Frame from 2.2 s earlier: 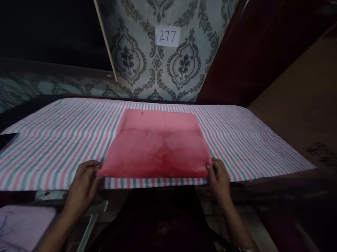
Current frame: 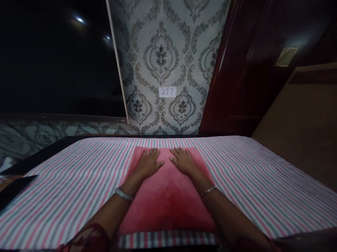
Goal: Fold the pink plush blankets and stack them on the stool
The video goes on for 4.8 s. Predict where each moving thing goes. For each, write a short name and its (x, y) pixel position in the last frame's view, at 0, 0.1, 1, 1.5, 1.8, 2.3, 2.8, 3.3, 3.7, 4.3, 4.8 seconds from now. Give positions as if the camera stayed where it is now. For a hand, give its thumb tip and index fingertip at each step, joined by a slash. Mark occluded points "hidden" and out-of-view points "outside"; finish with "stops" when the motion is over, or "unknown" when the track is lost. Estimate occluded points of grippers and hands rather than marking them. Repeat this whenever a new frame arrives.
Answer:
pink plush blanket: (167, 182) (167, 182) (166, 181) (168, 148) (167, 163) (167, 177) (164, 175) stops
left hand: (161, 160)/(158, 151) (155, 157)/(150, 149) (144, 151)/(138, 155) (131, 121)/(131, 117) (121, 178)/(124, 168) (143, 177)/(147, 165) (159, 190)/(152, 168) (156, 181)/(150, 163) (153, 180)/(148, 164) (142, 172)/(142, 166) (152, 158)/(146, 149)
right hand: (171, 157)/(171, 149) (180, 153)/(180, 149) (190, 150)/(191, 154) (205, 125)/(205, 116) (212, 178)/(207, 168) (196, 178)/(190, 161) (178, 187)/(173, 171) (174, 179)/(172, 165) (173, 180)/(172, 166) (187, 174)/(182, 164) (176, 161)/(178, 151)

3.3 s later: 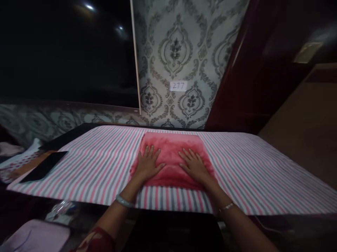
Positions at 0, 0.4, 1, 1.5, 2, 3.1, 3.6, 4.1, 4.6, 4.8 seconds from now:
left hand: (164, 163)/(159, 149) (163, 162)/(158, 150) (154, 154)/(154, 150) (161, 145)/(155, 138) (165, 144)/(159, 138) (178, 190)/(185, 182) unknown
right hand: (180, 163)/(178, 152) (180, 164)/(179, 153) (193, 158)/(189, 151) (183, 149)/(185, 141) (184, 148)/(186, 141) (179, 159)/(177, 149) (178, 159)/(176, 149) unknown

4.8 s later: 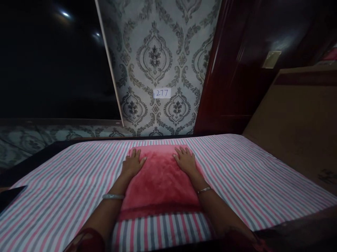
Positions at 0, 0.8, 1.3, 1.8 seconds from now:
pink plush blanket: (160, 177) (160, 179) (163, 173) (161, 196)
left hand: (145, 158)/(139, 151) (130, 171)/(121, 164) (130, 154)/(126, 147) (115, 158)/(117, 160)
right hand: (174, 156)/(176, 149) (194, 174)/(197, 162) (200, 160)/(200, 147) (201, 231)/(191, 195)

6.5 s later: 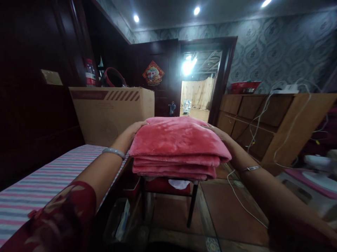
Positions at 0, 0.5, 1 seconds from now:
right hand: (199, 124)/(198, 121) (209, 130)/(203, 125) (210, 134)/(208, 126)

